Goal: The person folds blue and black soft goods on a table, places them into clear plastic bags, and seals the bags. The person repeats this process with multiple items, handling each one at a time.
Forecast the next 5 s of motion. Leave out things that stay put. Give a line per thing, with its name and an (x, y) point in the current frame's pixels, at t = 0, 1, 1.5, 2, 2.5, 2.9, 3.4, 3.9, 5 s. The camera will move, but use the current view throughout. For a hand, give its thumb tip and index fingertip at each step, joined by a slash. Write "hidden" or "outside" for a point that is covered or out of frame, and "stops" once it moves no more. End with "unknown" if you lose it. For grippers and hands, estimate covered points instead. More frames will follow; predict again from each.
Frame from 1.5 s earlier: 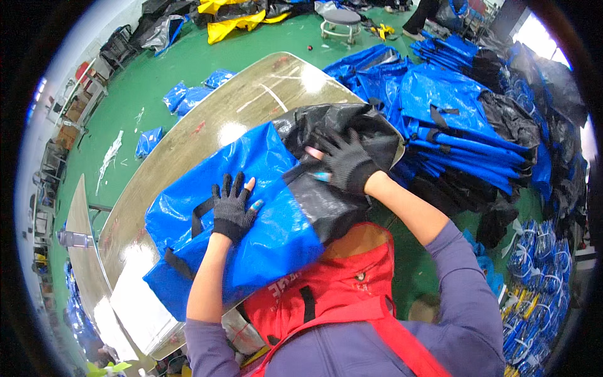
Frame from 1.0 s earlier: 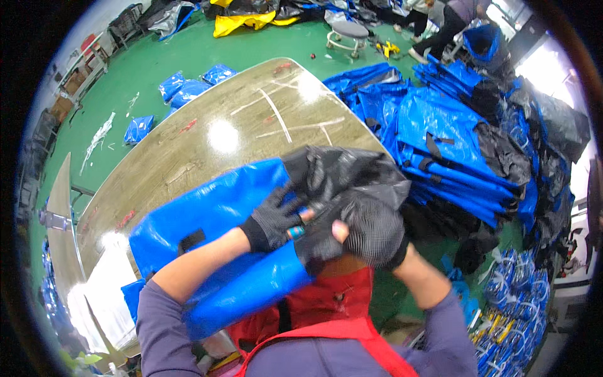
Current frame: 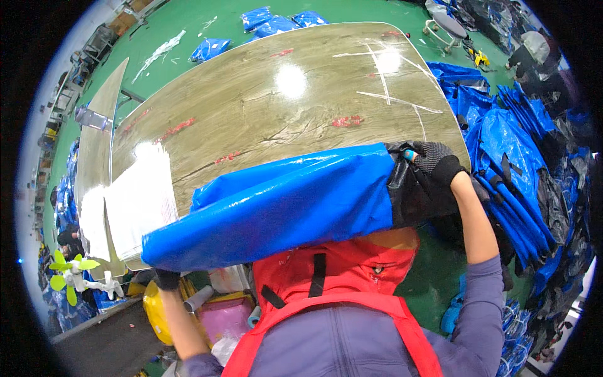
blue and black tarp bag: (306, 203) (334, 195) (343, 186) (305, 194) (295, 193) (302, 191) (299, 202) (357, 186) (366, 199)
left hand: (158, 235)/(168, 228) (340, 193)/(329, 151) (406, 207)/(402, 157) (389, 222)/(389, 198) (333, 194)/(338, 161) (253, 187)/(238, 158) (213, 264)/(212, 248) (416, 206)/(393, 164) (379, 159)/(389, 141)
right hand: (406, 154)/(410, 149) (402, 159)/(407, 147) (448, 184)/(460, 172) (371, 200)/(371, 175) (359, 168)/(373, 136) (324, 187)/(337, 151) (286, 214)/(278, 185) (315, 221)/(308, 207) (396, 219)/(404, 198)

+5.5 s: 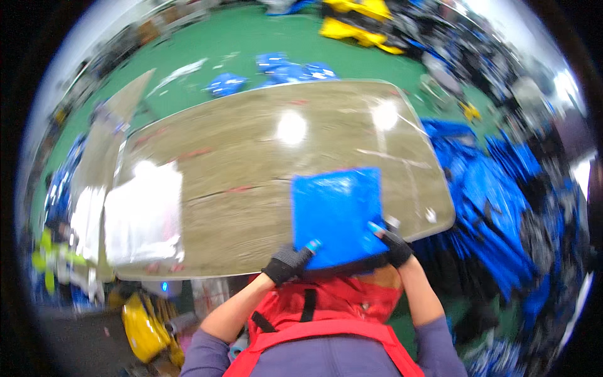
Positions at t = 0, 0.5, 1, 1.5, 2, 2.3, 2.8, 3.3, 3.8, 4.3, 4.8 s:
blue and black tarp bag: (337, 219) (352, 219) (340, 240) (302, 254) (276, 275) (279, 277) (285, 276) (281, 282) (285, 291) (287, 288) (303, 278)
clear plastic bag: (143, 217) (146, 221) (233, 208) (237, 210) (247, 197) (256, 196) (257, 202) (268, 206) (269, 223) (278, 220) (285, 217)
clear plastic bag: hidden hidden hidden (214, 176) (260, 174) stops
left hand: (313, 246)/(301, 247) (161, 204)/(159, 204) (270, 223)/(264, 220) (259, 222)/(258, 218) (256, 246)/(256, 240) (269, 250)/(260, 229) (282, 248)/(274, 226) (227, 250)/(222, 237) (246, 262)/(246, 251) (266, 300)/(257, 267) (262, 280)/(247, 260)
right hand: (373, 226)/(367, 217) (386, 219)/(381, 216) (382, 228)/(373, 215) (334, 246)/(329, 229) (303, 211)/(305, 222) (311, 218)/(307, 226) (311, 227)/(319, 229) (323, 257)/(323, 251) (316, 259)/(312, 252) (326, 263)/(323, 254) (351, 250)/(357, 235)

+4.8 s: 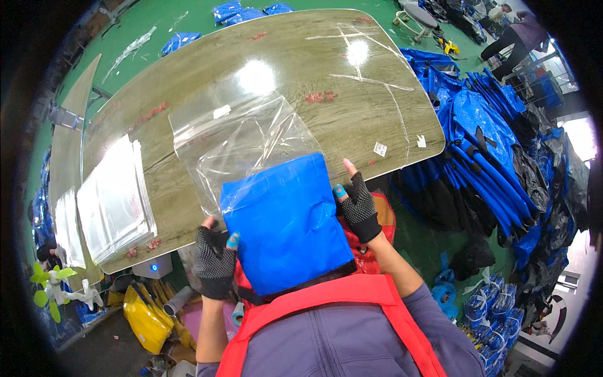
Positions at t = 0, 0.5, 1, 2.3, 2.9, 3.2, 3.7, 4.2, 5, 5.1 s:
blue and black tarp bag: (287, 224) (284, 228) (277, 232) (297, 227) (296, 230) (292, 237) (288, 235) (292, 237) (286, 242) (287, 244)
clear plastic bag: (254, 156) (243, 154) (233, 157) (288, 153) (284, 138) (276, 167) (271, 166) (271, 183) (272, 190) (280, 202)
left hand: (243, 235)/(223, 216) (287, 195)/(268, 162) (295, 201)/(289, 163) (272, 267)/(262, 249) (234, 229)/(232, 221) (227, 249)/(225, 224) (269, 277)/(250, 256) (268, 275)/(254, 245) (260, 268)/(250, 235) (249, 254)/(245, 231)
right hand: (337, 184)/(342, 167) (313, 181)/(314, 155) (294, 170)/(289, 171) (335, 225)/(328, 216) (338, 240)/(330, 218) (338, 267)/(331, 235) (330, 260)/(327, 240) (344, 253)/(333, 221) (333, 261)/(319, 219) (333, 262)/(319, 219)

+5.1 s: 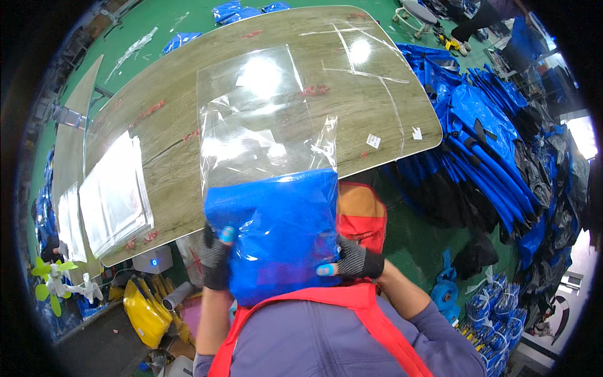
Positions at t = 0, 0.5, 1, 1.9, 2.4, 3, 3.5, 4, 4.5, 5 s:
blue and black tarp bag: (278, 236) (290, 231) (288, 233) (279, 230) (301, 216) (274, 227) (287, 237) (279, 227) (273, 210) (283, 216)
clear plastic bag: (271, 193) (273, 208) (287, 207) (275, 220) (300, 231) (274, 241) (288, 249) (280, 241) (274, 219) (284, 224)
left hand: (240, 245)/(238, 224) (243, 246)/(242, 231) (255, 245)/(254, 217) (247, 242)/(245, 229) (241, 207)/(217, 166) (235, 206)/(213, 177) (268, 238)/(253, 187) (232, 206)/(236, 188) (207, 203)/(201, 183) (198, 197)/(205, 182)
right hand: (322, 253)/(310, 211) (325, 225)/(322, 202) (322, 226)/(317, 204) (316, 225)/(310, 207) (323, 150)/(310, 125) (299, 189)/(307, 169) (290, 229)/(296, 182) (314, 182)/(307, 144) (309, 177)/(309, 166) (322, 176)/(326, 167)

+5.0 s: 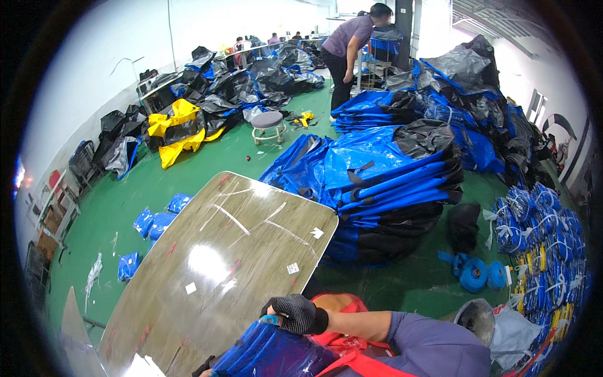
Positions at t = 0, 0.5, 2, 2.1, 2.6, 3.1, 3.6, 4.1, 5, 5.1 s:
blue and black tarp bag: (269, 356) (261, 360) (245, 341) (246, 343) (173, 309) (278, 355) (272, 354) (272, 355) stops
clear plastic bag: (273, 360) (261, 360) (254, 349) (254, 351) (164, 304) (263, 348) (262, 349) (263, 349) (272, 356) (272, 353)
left hand: (212, 374)/(211, 365) (209, 362)/(204, 362) (211, 361)/(199, 355) (205, 364)/(198, 356) (139, 337)/(129, 328) (174, 337)/(188, 333) (200, 344)/(198, 333) (183, 351)/(190, 342) outside/(225, 376) outside/(233, 368)
right hand: (269, 320)/(267, 313) (260, 336)/(236, 308) (260, 282)/(248, 290) (259, 280)/(250, 289) (195, 239)/(190, 236) (229, 276)/(227, 280) (199, 331)/(197, 326) (236, 268)/(232, 268) (328, 218)/(322, 205) (355, 184)/(351, 172)

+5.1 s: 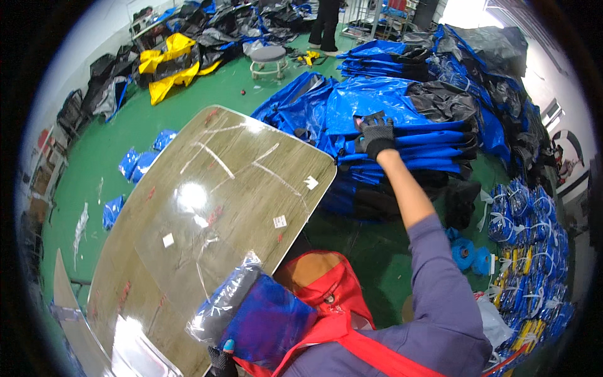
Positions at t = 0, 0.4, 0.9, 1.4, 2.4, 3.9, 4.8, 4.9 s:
blue and black tarp bag: (256, 316) (112, 179) hidden hidden hidden hidden hidden hidden
clear plastic bag: (252, 311) (110, 184) hidden hidden hidden hidden hidden hidden
blue and black tarp bag: (396, 104) (396, 104) (320, 190) (222, 274) (195, 299) (204, 239) (226, 270) (225, 275)
left hand: (223, 339)/(213, 327) (98, 244)/(106, 230) (184, 241)/(213, 233) (120, 281)/(123, 271) (291, 323)/(278, 286) (113, 240)/(100, 237) (199, 310)/(170, 299) (207, 366)/(182, 367)
right hand: (361, 133)/(357, 119) (381, 130)/(378, 122) (328, 260)/(312, 247) (277, 218)/(295, 200) (183, 167)/(182, 136) (247, 158)/(244, 149) (278, 202)/(275, 164) (279, 200)/(278, 162)

